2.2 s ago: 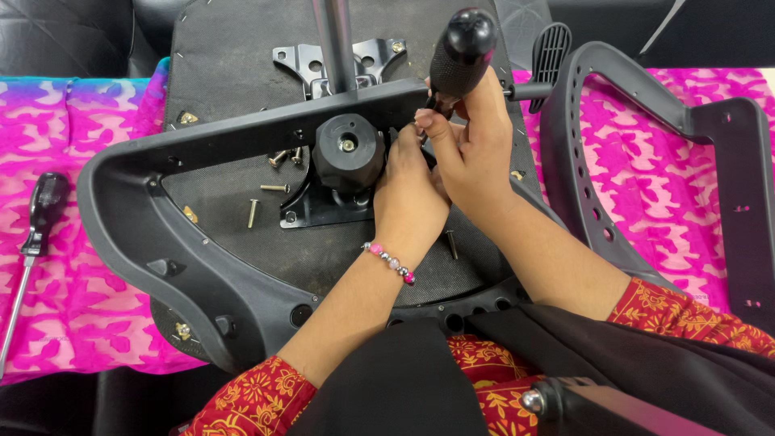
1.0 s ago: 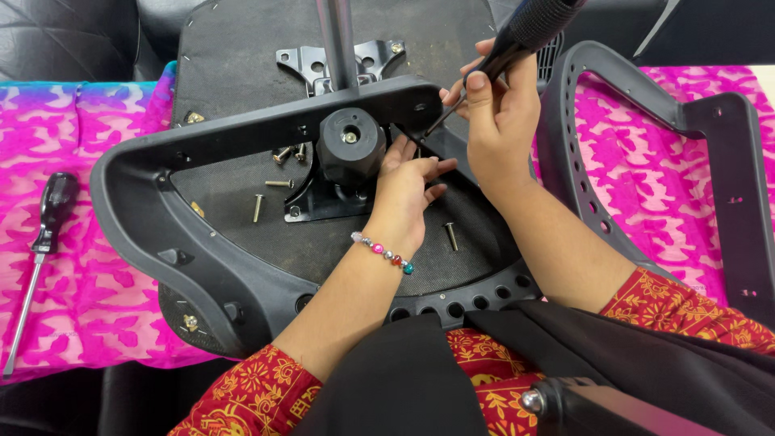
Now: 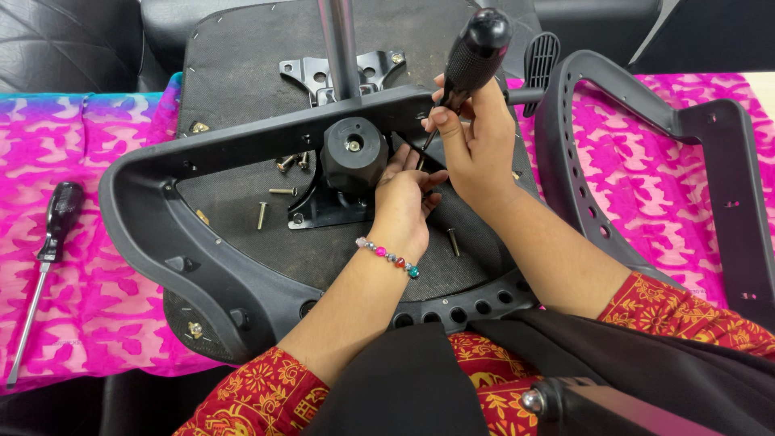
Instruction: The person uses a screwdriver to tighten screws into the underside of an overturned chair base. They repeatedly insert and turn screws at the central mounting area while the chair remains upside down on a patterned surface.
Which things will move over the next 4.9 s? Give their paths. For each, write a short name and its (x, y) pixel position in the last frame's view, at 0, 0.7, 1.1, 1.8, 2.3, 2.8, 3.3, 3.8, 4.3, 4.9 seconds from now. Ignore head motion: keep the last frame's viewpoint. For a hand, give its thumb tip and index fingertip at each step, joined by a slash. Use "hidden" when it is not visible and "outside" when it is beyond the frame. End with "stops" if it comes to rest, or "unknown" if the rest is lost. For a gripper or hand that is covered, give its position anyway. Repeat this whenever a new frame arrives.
large screwdriver with ribbed black handle: (460, 87) (397, 121) (437, 99) (460, 84) (455, 85) (452, 86) (445, 87) (445, 104) (408, 114) (410, 93)
left hand: (424, 181)/(404, 148) (423, 179)/(411, 139) (422, 179)/(404, 147) (419, 178)/(403, 151) (419, 176)/(402, 151) (420, 175)/(403, 150) (423, 173)/(408, 148) (446, 177)/(413, 137) (437, 164)/(413, 135) (435, 167)/(411, 135)
right hand: (436, 107)/(446, 81) (403, 139)/(402, 111) (424, 121)/(425, 98) (457, 100)/(436, 95) (435, 110)/(438, 88) (457, 102)/(428, 97) (447, 97)/(429, 114) (439, 96)/(427, 130) (442, 92)/(393, 104) (429, 109)/(403, 110)

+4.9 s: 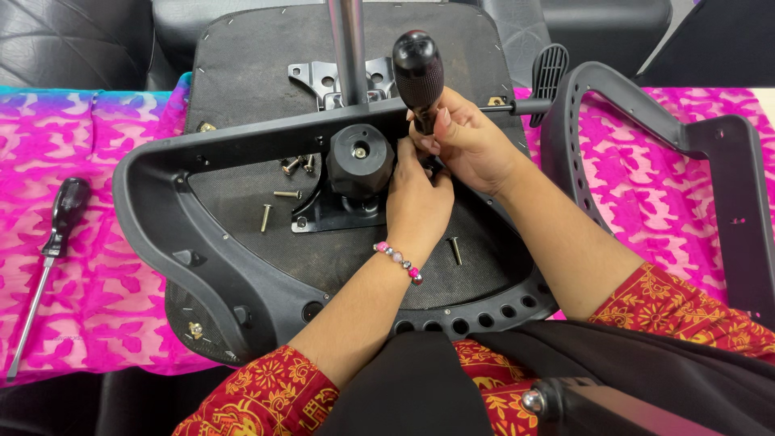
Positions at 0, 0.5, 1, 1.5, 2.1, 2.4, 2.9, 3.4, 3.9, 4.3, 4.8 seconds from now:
large screwdriver with ribbed black handle: (423, 99) (429, 101) (421, 101) (425, 97) (442, 92) (440, 95) (446, 94) (455, 86) (456, 90) (447, 92) (457, 107)
left hand: (444, 172)/(421, 140) (441, 172)/(422, 150) (440, 172)/(421, 147) (439, 168)/(420, 147) (439, 165)/(403, 101) (443, 127)/(395, 65) (452, 117)/(444, 97) (452, 114)/(436, 107) (461, 138)/(447, 104) (441, 127)/(443, 99) (455, 135)/(439, 124)
right hand: (441, 115)/(415, 116) (449, 97)/(414, 120) (442, 105)/(407, 99) (448, 94)/(415, 116) (447, 96)/(428, 125) (453, 102)/(424, 113) (461, 96)/(438, 101) (449, 117)/(462, 77) (438, 111)/(453, 95) (451, 107)/(428, 95) (438, 136)/(439, 108)

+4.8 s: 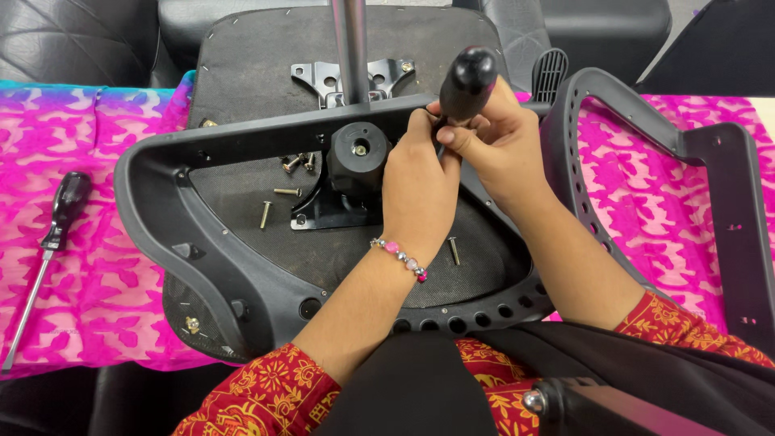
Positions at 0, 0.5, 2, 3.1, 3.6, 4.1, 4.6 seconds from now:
large screwdriver with ribbed black handle: (458, 107) (470, 70) (433, 88) (454, 80) (446, 93) (453, 84) (443, 91)
left hand: (456, 134)/(440, 123) (461, 173)/(437, 139) (453, 172)/(431, 148) (454, 173)/(431, 151) (456, 176)/(432, 156) stops
right hand: (439, 135)/(440, 107) (457, 87)/(450, 80) (450, 109)/(418, 113) (472, 86)/(435, 104) (459, 106)/(427, 105) (470, 79)/(431, 117) (464, 87)/(425, 124)

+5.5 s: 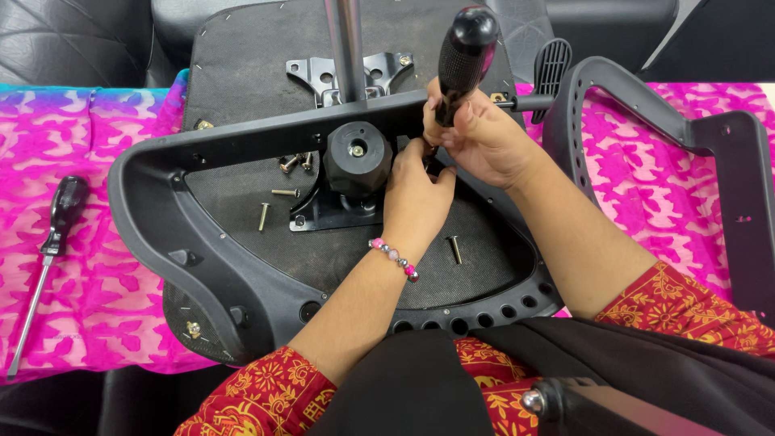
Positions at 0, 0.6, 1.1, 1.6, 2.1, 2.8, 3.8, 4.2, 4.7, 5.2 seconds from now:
large screwdriver with ribbed black handle: (454, 87) (449, 86) (447, 87) (447, 83) (454, 84) (437, 96) (484, 83) (455, 92) (441, 110) (454, 86)
right hand: (468, 106)/(433, 108) (467, 82)/(434, 102) (457, 101)/(431, 101) (458, 93)/(430, 85) (497, 73)/(434, 121) (467, 103)/(419, 99) (456, 103)/(447, 96) (439, 121)/(440, 93) (426, 130)/(443, 109) (461, 105)/(430, 103)

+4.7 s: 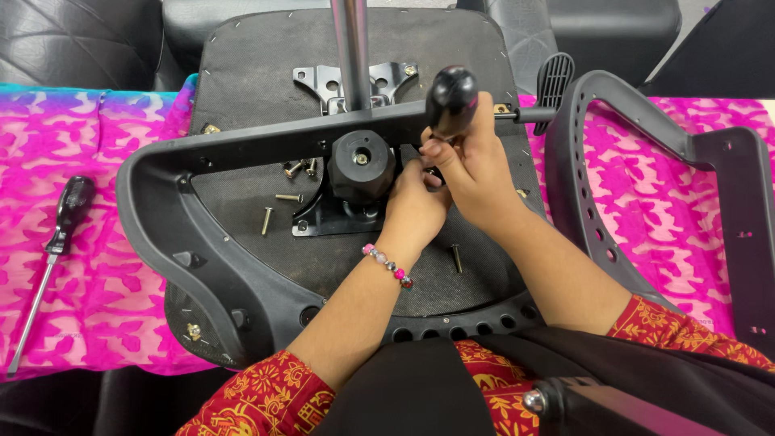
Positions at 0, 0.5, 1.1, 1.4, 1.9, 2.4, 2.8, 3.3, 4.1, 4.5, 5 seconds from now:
large screwdriver with ribbed black handle: (446, 121) (460, 99) (453, 106) (456, 110) (446, 107) (473, 108) (455, 116) (482, 101) (462, 138) (457, 126) (472, 127)
right hand: (430, 141)/(447, 120) (466, 118)/(436, 114) (458, 120)/(439, 111) (445, 140)/(434, 124) (432, 137)/(448, 112) (449, 135)/(455, 103) (431, 137)/(434, 116) (463, 123)/(471, 77) (432, 147)/(435, 122) (432, 136)/(457, 97) (434, 129)/(447, 119)

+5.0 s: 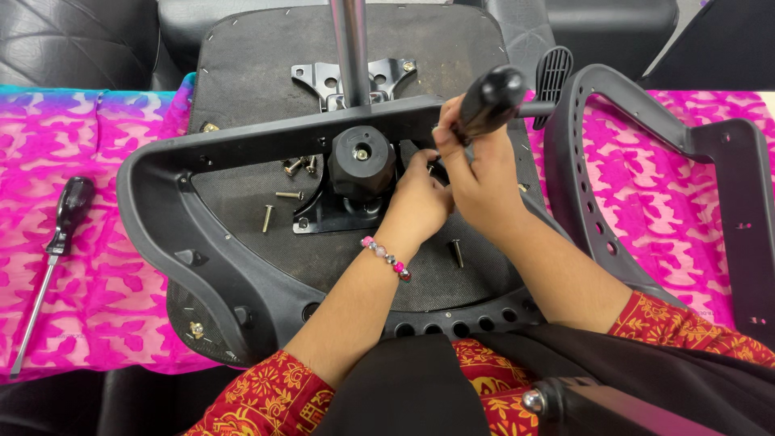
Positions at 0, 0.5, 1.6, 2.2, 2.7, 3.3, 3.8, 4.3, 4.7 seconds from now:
large screwdriver with ribbed black handle: (472, 121) (481, 101) (511, 110) (519, 98) (504, 106) (460, 106) (435, 99) (436, 105) (436, 90)
left hand: (459, 190)/(430, 158) (456, 193)/(431, 152) (434, 198)/(431, 151) (445, 172)/(418, 155) (443, 176)/(452, 158) (445, 172)/(444, 152) (455, 180)/(418, 144) (449, 128)/(389, 69) (446, 106)/(420, 86)
right hand: (434, 124)/(446, 114) (466, 122)/(475, 84) (484, 123)/(517, 96) (491, 111)/(527, 85) (481, 116)/(505, 93) (443, 128)/(457, 102) (446, 112)/(420, 102) (447, 115)/(423, 114) (455, 113)/(429, 96)

